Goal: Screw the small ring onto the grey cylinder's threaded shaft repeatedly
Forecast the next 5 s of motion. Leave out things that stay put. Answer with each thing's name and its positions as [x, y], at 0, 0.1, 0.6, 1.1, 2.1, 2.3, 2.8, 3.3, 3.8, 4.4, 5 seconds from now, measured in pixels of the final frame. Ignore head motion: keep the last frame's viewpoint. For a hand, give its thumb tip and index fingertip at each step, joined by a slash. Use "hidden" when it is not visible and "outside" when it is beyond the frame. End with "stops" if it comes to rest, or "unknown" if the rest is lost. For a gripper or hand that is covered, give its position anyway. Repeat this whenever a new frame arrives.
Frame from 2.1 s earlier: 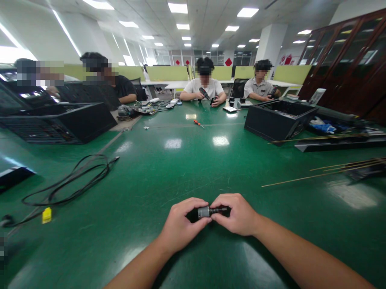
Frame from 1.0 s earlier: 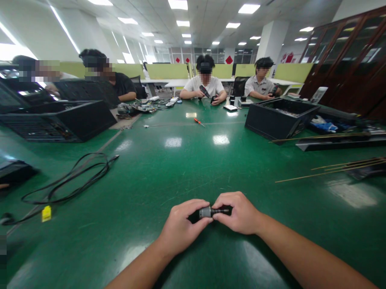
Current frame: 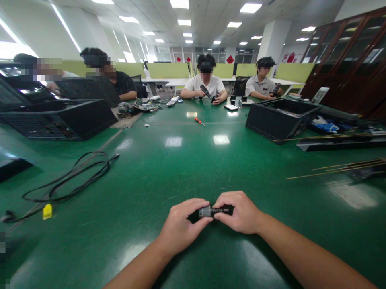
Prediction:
small dark coiled ring: [218, 210] [218, 210] [218, 210] [218, 208] [218, 207] [218, 206] [219, 206] [219, 205] stops

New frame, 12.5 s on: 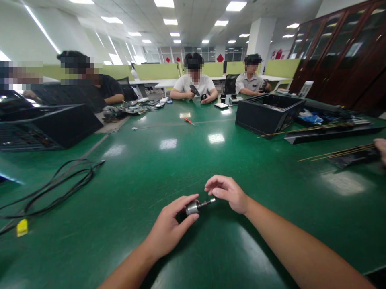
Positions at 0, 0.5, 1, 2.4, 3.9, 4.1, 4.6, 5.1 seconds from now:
right hand: [211, 193]/[206, 189] [203, 218]/[201, 203] [203, 214]/[200, 205] [203, 213]/[201, 211] stops

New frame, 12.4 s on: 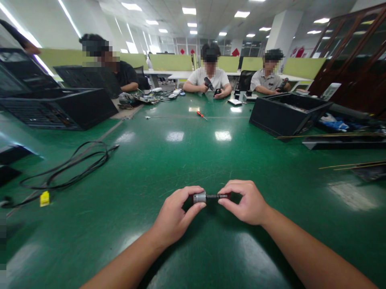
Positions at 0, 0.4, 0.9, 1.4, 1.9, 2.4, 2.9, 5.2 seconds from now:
grey cylinder with threaded shaft: [201, 197] [201, 196] [200, 196] [199, 197] [199, 197] [199, 196] [198, 196] [28, 281]
small dark coiled ring: [223, 196] [224, 196] [225, 195] [225, 195] [226, 194] [227, 194] [228, 193] [223, 205]
left hand: [201, 204]/[203, 192] [201, 203]/[203, 192] [201, 203]/[202, 192] [200, 203]/[202, 192] [200, 203]/[201, 191] [199, 203]/[201, 191] [198, 202]/[201, 191] [170, 234]/[161, 225]
right hand: [220, 201]/[219, 200] [221, 200]/[219, 200] [222, 200]/[220, 199] [222, 200]/[221, 199] [223, 200]/[222, 198] [224, 199]/[223, 198] [224, 199]/[223, 197] [216, 186]/[224, 208]

